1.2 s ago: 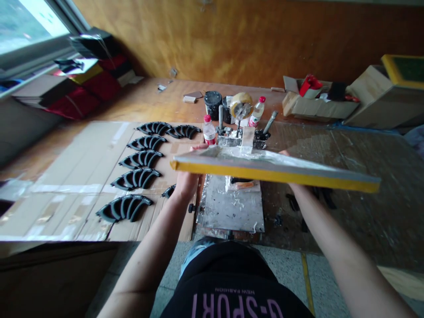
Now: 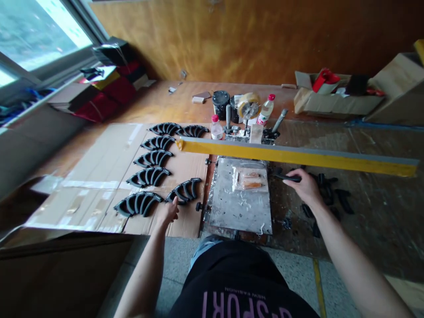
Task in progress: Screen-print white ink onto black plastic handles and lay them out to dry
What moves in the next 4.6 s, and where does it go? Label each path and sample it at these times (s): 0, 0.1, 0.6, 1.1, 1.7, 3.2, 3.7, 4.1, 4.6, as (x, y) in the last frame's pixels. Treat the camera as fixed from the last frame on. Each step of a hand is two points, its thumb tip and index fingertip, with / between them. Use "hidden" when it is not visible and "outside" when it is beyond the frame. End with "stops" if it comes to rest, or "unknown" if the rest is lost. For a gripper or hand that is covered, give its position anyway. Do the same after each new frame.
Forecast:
screen printing frame with yellow edge: (272, 154) (272, 154) (266, 149) (247, 194) (244, 194) (273, 141) stops
small wooden squeegee: (256, 133) (256, 133) (256, 133) (256, 133) (249, 182) (257, 133) stops
black plastic handle: (288, 177) (264, 177) (245, 181) hidden hidden (210, 195) (169, 211) (168, 206) (167, 200)
bunch of black plastic handles: (188, 190) (188, 190) (188, 190) (188, 190) (188, 190) (188, 190) (166, 193) (156, 187) (155, 179)
left hand: (179, 196)/(180, 209) (182, 190)/(181, 201) (201, 140)/(219, 148) (211, 178)/(215, 175) (216, 189)/(215, 183) (209, 191)/(218, 199) (168, 208)/(175, 217) (170, 203)/(176, 210) (171, 199)/(179, 205)
right hand: (284, 179)/(286, 176) (267, 179)/(265, 174) (238, 188)/(236, 172) (283, 170)/(281, 164) (252, 183)/(247, 186) (217, 200)/(216, 197) (187, 193)/(190, 187) (181, 195)/(183, 187) (179, 200)/(179, 194)

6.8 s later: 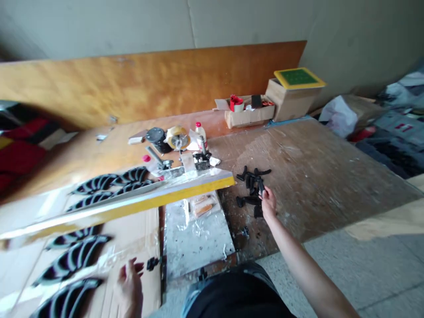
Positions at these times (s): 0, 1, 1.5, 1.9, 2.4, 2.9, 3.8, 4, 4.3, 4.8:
screen printing frame with yellow edge: (149, 199) (190, 183) (194, 224) (192, 224) (189, 226) (186, 187) (168, 188) (168, 188) (175, 184) hidden
small wooden squeegee: (188, 163) (188, 163) (188, 163) (189, 210) (184, 205) (174, 167) stops
black plastic handle: (261, 187) (195, 206) hidden hidden hidden (195, 206) (136, 248) (115, 263) stops
black plastic handle: hidden hidden hidden hidden hidden hidden (224, 205) (194, 208) (177, 215) hidden
left hand: (134, 260)/(137, 259) (100, 200)/(125, 191) (154, 233)/(154, 221) (159, 232)/(160, 223) (156, 232)/(157, 222) (107, 204)/(125, 197) unknown
right hand: (261, 190)/(258, 186) (186, 224)/(180, 210) (200, 181)/(196, 167) (193, 209)/(190, 213) (185, 209)/(181, 207) (209, 187)/(209, 181) (242, 202)/(238, 191) (214, 203)/(210, 190) (198, 209)/(194, 207) (203, 179)/(199, 168)

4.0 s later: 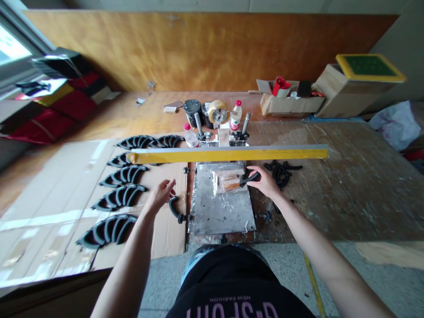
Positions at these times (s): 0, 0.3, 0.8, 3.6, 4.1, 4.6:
screen printing frame with yellow edge: (227, 154) (230, 153) hidden (239, 152) (230, 190) (224, 195)
small wooden squeegee: (224, 137) (224, 137) (224, 137) (224, 137) (224, 137) (221, 175)
black plastic handle: (250, 178) (226, 181) hidden (164, 209) stops
left hand: (177, 181)/(176, 187) (175, 150)/(184, 159) unknown
right hand: (248, 182)/(246, 170) (230, 184)/(227, 182) (242, 157)/(241, 146) (229, 184)/(223, 184) (252, 167)/(247, 166) (227, 176)/(225, 178)

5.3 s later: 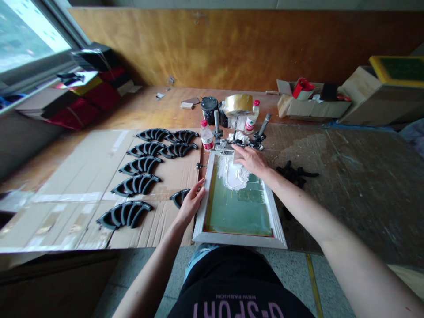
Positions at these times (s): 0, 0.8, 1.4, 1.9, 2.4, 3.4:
screen printing frame with yellow edge: (237, 197) (250, 155) (250, 155) (252, 152) (244, 190) (236, 195)
small wooden squeegee: (238, 156) (247, 139) (247, 139) (247, 139) (247, 139) (238, 178)
black plastic handle: hidden (215, 199) (174, 205) stops
black plastic handle: hidden hidden (266, 179) (238, 180) hidden hidden
left hand: (206, 188)/(206, 182) (212, 196)/(219, 203) (181, 198)/(178, 206) (199, 152)/(202, 160) (197, 172)/(205, 172) (209, 191)/(207, 186)
right hand: (237, 161)/(233, 146) (236, 199)/(232, 198) (263, 182)/(261, 180) (233, 178)/(229, 171) unknown

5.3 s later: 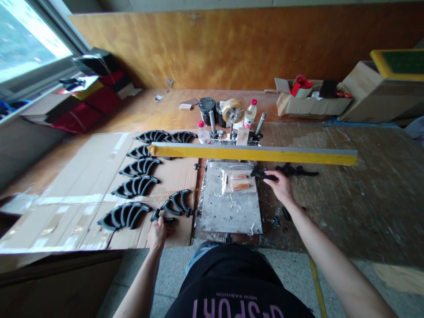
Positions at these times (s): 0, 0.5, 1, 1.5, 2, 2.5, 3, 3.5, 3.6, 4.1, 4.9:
screen printing frame with yellow edge: (246, 155) (246, 155) (240, 187) (233, 194) (234, 195) (240, 184) (236, 139) stops
small wooden squeegee: (242, 136) (242, 136) (242, 136) (233, 173) (234, 185) (238, 137) stops
black plastic handle: (185, 200) (185, 200) (185, 200) (185, 200) (185, 200) (185, 200) (185, 200) (177, 196) (178, 196) (175, 191) (186, 169)
black plastic handle: (178, 202) (178, 202) (178, 202) (178, 202) (178, 202) (178, 202) (178, 202) (175, 201) (177, 200) (175, 197) (187, 173)
black plastic handle: (170, 207) (170, 207) (170, 207) (170, 207) (170, 207) (170, 207) (170, 207) (170, 207) (168, 207) (166, 205) (177, 176)
black plastic handle: (162, 216) (161, 215) (161, 215) (161, 215) (161, 215) (161, 215) (161, 215) (161, 215) (161, 215) (161, 215) (172, 180)
black plastic handle: (264, 175) (233, 180) hidden hidden hidden hidden (226, 182) (144, 233) (148, 233) (153, 228) (164, 183)
left hand: (164, 215)/(169, 225) (166, 194)/(171, 202) (190, 167)/(202, 171) (205, 191)/(203, 185) (205, 190)/(203, 185) (190, 169)/(202, 172) (212, 184)/(220, 188) (146, 228)/(159, 234) (147, 229)/(157, 236) (155, 226)/(161, 234) (168, 184)/(171, 191)
right hand: (266, 178)/(265, 174) (228, 190)/(225, 176) (268, 162)/(266, 155) (237, 175)/(235, 176) (235, 186)/(231, 186) (261, 145)/(261, 140) (230, 187)/(229, 185) (175, 211)/(179, 205) (174, 213)/(179, 203) (173, 209)/(178, 201) (182, 181)/(188, 176)

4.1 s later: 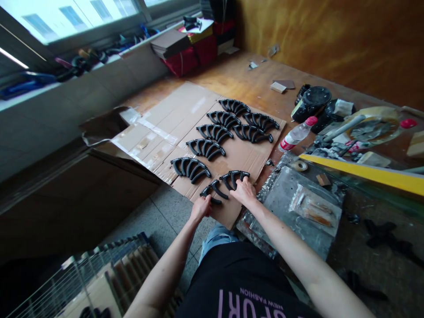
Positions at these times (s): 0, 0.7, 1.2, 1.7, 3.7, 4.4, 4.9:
screen printing frame with yellow edge: (364, 168) (364, 168) (364, 168) (364, 168) (364, 168) (364, 168) (355, 216)
black plastic handle: (244, 178) (262, 162) (259, 154) (255, 145) hidden hidden (306, 172)
black plastic handle: (235, 179) (253, 160) (250, 152) (246, 144) hidden hidden hidden
black plastic handle: (227, 182) (245, 160) (244, 151) (240, 144) hidden hidden hidden
black plastic handle: (218, 188) (238, 160) (238, 150) (234, 144) hidden hidden hidden
black plastic handle: (209, 195) (231, 160) (231, 148) (228, 144) hidden hidden hidden
black plastic handle: hidden hidden hidden hidden (361, 259) (319, 209) hidden
left hand: (212, 194)/(213, 204) (234, 163)/(235, 172) (237, 156)/(235, 159) (237, 155)/(235, 160) (243, 190)/(237, 188) (306, 170)/(296, 168) (339, 173)/(331, 177)
right hand: (233, 191)/(237, 185) (248, 168)/(255, 166) (245, 163)/(253, 160) (245, 155)/(250, 151) (373, 256)/(372, 252) (324, 217)/(314, 206) (311, 214)/(309, 203)

